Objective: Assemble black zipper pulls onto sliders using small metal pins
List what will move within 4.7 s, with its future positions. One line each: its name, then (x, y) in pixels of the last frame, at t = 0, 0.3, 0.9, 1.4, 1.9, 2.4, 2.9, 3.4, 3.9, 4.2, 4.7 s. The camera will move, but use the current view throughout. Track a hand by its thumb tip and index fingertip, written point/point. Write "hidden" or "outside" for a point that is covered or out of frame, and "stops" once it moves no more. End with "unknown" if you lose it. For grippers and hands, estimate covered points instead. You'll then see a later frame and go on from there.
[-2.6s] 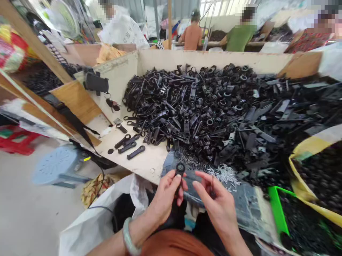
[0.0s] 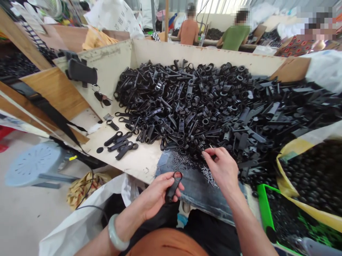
black ring-headed pull body: (173, 186) (177, 190) (177, 191) (178, 193) (180, 198) (181, 202) (180, 197) (173, 187) (175, 192) (174, 194) (164, 181)
round black plastic insert: (211, 156) (183, 178) (182, 183) (180, 189) (181, 195) (182, 200) (182, 194) (174, 182) (177, 186) (177, 188) (167, 176)
thin metal pick tool: (213, 149) (201, 189) (195, 192) (188, 199) (189, 206) (195, 199) (201, 193) (193, 186) (197, 185) (200, 185) (204, 184)
left hand: (178, 179)/(180, 177) (184, 182)/(187, 181) (185, 186)/(186, 189) (182, 193)/(184, 195) (182, 200)/(185, 198) (184, 204)/(187, 206) (184, 194)/(189, 192) (175, 200)/(177, 180) (185, 199)/(181, 194) (185, 199)/(179, 194) (173, 186)/(172, 182)
right hand: (205, 151)/(205, 153) (193, 184)/(189, 182) (188, 190)/(183, 180) (189, 197)/(181, 189) (189, 203)/(183, 195) (190, 209)/(184, 202) (188, 193)/(183, 184) (181, 187)/(177, 181) (181, 184)/(174, 180) (181, 188)/(174, 183) (195, 180)/(191, 179)

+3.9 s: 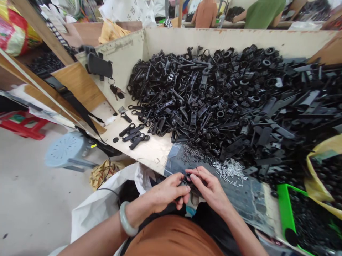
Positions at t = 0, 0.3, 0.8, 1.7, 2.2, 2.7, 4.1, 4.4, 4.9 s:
black ring-headed pull body: (184, 182) (184, 184) (174, 171) (184, 162) (174, 164) (176, 167) (182, 176) (187, 178) (188, 176)
round black plastic insert: (187, 177) (187, 178) (178, 167) (188, 160) (177, 158) (178, 161) (185, 167) (189, 169) (192, 169)
thin metal pick tool: (208, 178) (211, 177) (215, 177) (221, 170) (213, 172) (204, 173) (208, 183) (212, 183) (206, 181)
left hand: (195, 189)/(191, 185) (195, 189)/(189, 184) (183, 177)/(182, 173) (187, 163)/(185, 168) (187, 163)/(186, 169) (190, 166)/(187, 173) (197, 174)/(193, 182) (195, 191)/(195, 180) (188, 189)/(189, 184)
right hand: (191, 175)/(184, 171) (191, 179)/(184, 173) (206, 173)/(202, 171) (212, 166)/(208, 166) (200, 165)/(198, 168) (191, 169)/(188, 171) (197, 178)/(194, 177) (199, 177)/(196, 176) (194, 176)/(192, 180)

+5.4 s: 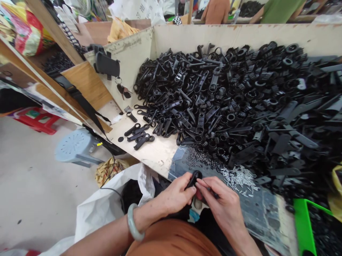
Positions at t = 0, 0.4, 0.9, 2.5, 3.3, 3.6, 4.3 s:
black ring-headed pull body: (192, 181) (192, 180) (192, 178) hidden (188, 177) stops
round black plastic insert: (197, 175) (197, 176) (196, 173) hidden (191, 172) stops
thin metal pick tool: (212, 193) (209, 195) (214, 194) (196, 187) stops
left hand: (196, 190)/(195, 189) (198, 183)/(197, 188) (197, 179)/(197, 184) unknown
right hand: (200, 184)/(196, 186) (202, 187)/(196, 186) (206, 186)/(195, 177) (204, 193)/(194, 181) (207, 190)/(194, 179) (204, 192)/(192, 182) (205, 189)/(193, 178)

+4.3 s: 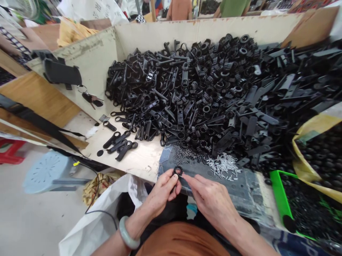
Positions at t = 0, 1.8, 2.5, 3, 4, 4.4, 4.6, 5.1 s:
black ring-headed pull body: (176, 176) (176, 176) (173, 164) (173, 165) (174, 168) (177, 167) (179, 167) (181, 169)
round black plastic insert: (178, 171) (179, 173) (176, 161) (171, 155) (171, 161) (173, 161) (175, 160) (177, 160)
flat black cover plate: hidden hidden (241, 141) (221, 144) (184, 177) stops
left hand: (182, 173)/(182, 176) (185, 176)/(183, 181) (183, 167)/(179, 166) (178, 165)/(178, 158) (180, 169)/(182, 166) (183, 170)/(185, 169) (184, 169)/(186, 168) (185, 170)/(187, 166)
right hand: (195, 185)/(182, 177) (189, 185)/(182, 186) (237, 142)/(236, 141) (220, 150)/(221, 150) (193, 191)/(188, 182) (191, 188)/(185, 180) stops

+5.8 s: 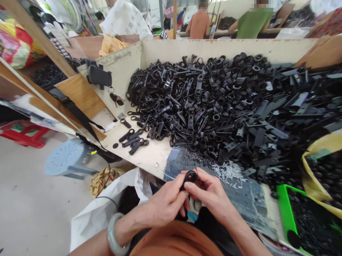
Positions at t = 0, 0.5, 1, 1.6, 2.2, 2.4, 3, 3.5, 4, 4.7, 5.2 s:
black ring-headed pull body: (188, 181) (195, 175) (192, 166) (144, 152) (131, 144) (138, 144) stops
black ring-headed pull body: hidden hidden hidden hidden hidden (179, 130) (182, 179) (183, 179) (189, 183) stops
round black plastic insert: (192, 176) (202, 172) (197, 159) (148, 146) hidden hidden hidden hidden hidden hidden hidden
round black plastic insert: hidden hidden hidden hidden hidden hidden hidden (221, 150) (198, 176) (193, 180) (194, 181)
flat black cover plate: (184, 186) (188, 178) (189, 171) (141, 155) hidden hidden hidden hidden hidden hidden hidden
thin metal pick tool: hidden hidden hidden hidden hidden hidden (218, 168) (219, 146) (215, 180) (213, 189) (216, 193)
left hand: (191, 192)/(198, 180) (189, 182)/(194, 180) (190, 167)/(189, 178) (143, 156)/(143, 158) (138, 145)/(134, 134) (144, 145)/(138, 133) (189, 171)/(194, 172) (186, 166)/(196, 171) (193, 178)/(203, 181) (194, 183)/(197, 190) (199, 186)/(202, 187)
right hand: (186, 182)/(184, 184) (195, 176)/(192, 175) (196, 166)/(192, 163) (187, 173)/(185, 170) (172, 135)/(170, 135) (186, 130)/(187, 132) (207, 165)/(204, 165) (217, 148)/(217, 145) (201, 175)/(194, 170) (200, 181)/(191, 176) (203, 185)/(198, 184)

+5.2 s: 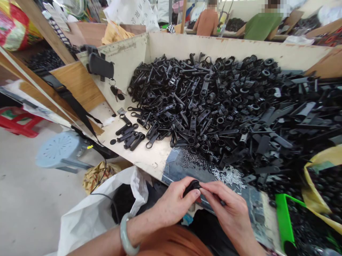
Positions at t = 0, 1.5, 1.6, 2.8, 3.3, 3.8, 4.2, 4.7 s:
black ring-headed pull body: (190, 189) (190, 190) (189, 189) (168, 170) (176, 167) (167, 163) (175, 170) (184, 194)
round black plastic insert: (195, 185) (192, 189) (191, 187) (172, 167) (179, 166) (170, 158) (178, 166) (187, 195)
thin metal pick tool: (218, 199) (213, 192) (209, 189) (207, 185) (203, 170) (203, 170) (202, 176) (205, 183)
left hand: (200, 190)/(202, 192) (186, 194)/(193, 193) (183, 191)/(191, 184) (173, 173)/(171, 173) (176, 167)/(174, 171) (181, 162)/(178, 169) (183, 170)/(181, 177) (183, 184)/(186, 189)
right hand: (205, 190)/(199, 189) (196, 190)/(195, 187) (194, 188)/(193, 185) (198, 180)/(193, 179) (199, 165)/(195, 168) (196, 165)/(194, 169) (195, 171)/(192, 172) (190, 183)/(191, 191)

